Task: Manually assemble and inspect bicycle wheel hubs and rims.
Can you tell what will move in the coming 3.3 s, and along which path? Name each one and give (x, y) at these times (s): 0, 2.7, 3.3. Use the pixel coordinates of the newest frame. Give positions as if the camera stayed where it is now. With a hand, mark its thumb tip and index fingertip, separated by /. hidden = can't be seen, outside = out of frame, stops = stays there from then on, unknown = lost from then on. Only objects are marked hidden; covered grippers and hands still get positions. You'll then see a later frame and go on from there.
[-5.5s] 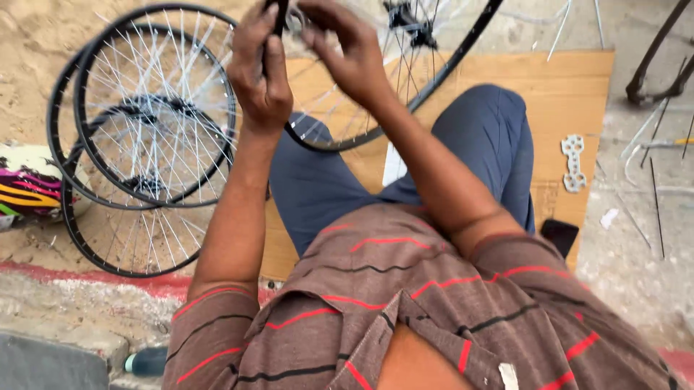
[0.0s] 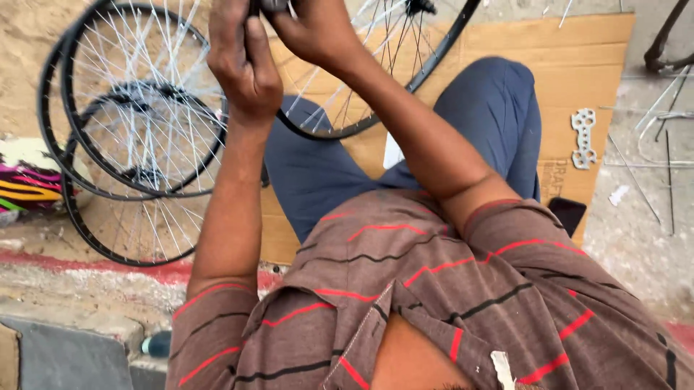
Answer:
black-rimmed spoked bicycle wheel: (393, 16) outside outside
left hand: (253, 21)/outside (287, 59)/(280, 5) (282, 59)/outside

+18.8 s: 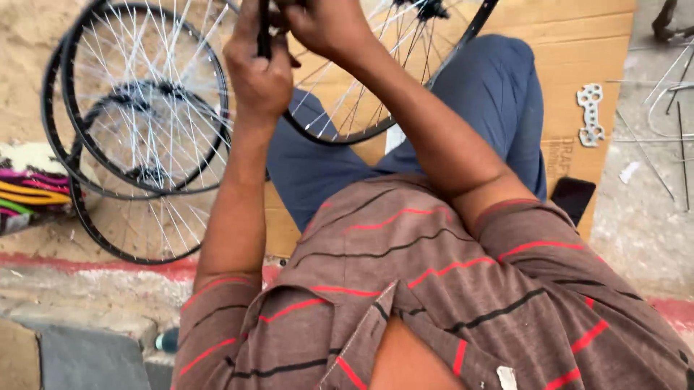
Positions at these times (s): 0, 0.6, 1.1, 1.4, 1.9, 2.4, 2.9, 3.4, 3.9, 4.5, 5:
round metal spoke wrench: (279, 9) (283, 3) outside outside (300, 21) (294, 28) (297, 25) (303, 31) (288, 34) (282, 35) (297, 8)
left hand: (280, 38)/outside (276, 45)/outside (271, 41)/outside (280, 36)/outside (266, 28)/(273, 16) (264, 30)/(271, 18) (267, 30)/(274, 18) (266, 39)/(270, 23) (258, 39)/(264, 24) (251, 40)/(261, 28) (293, 78)/(270, 26)
right hand: (281, 2)/(284, 3) (283, 11)/outside (286, 11)/outside (291, 11)/outside (310, 18)/(306, 14) (303, 52)/(305, 12) (300, 33)/(302, 12) (300, 40)/(306, 14) (292, 53)/(298, 20) (286, 52)/(293, 23) (295, 29)/outside

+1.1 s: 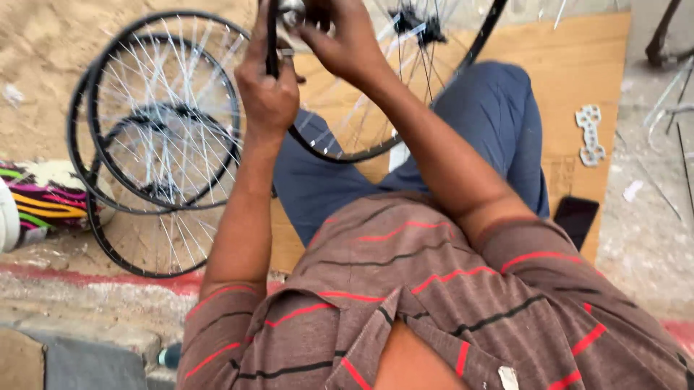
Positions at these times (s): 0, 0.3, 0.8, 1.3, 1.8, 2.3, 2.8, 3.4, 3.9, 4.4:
round metal spoke wrench: (291, 11) (303, 6) (307, 36) (301, 43) (303, 41) (309, 45) (296, 49) (290, 49) (304, 25) (298, 41)
left hand: (279, 55)/(261, 1) (288, 50)/(269, 6) (275, 43)/(282, 32) (273, 45)/(280, 33) (276, 45)/(283, 34) (275, 53)/(279, 38) (267, 54)/(273, 40) (260, 54)/(270, 43) (300, 90)/(278, 41) (288, 86)/(275, 38)
right hand: (293, 27)/(297, 7) (298, 27)/outside (317, 33)/(313, 30) (309, 66)/(312, 28) (306, 48)/(309, 28) (307, 54)/(313, 29) (299, 66)/(305, 35) (293, 66)/(300, 38) (303, 44)/(310, 14) (311, 33)/(305, 27)

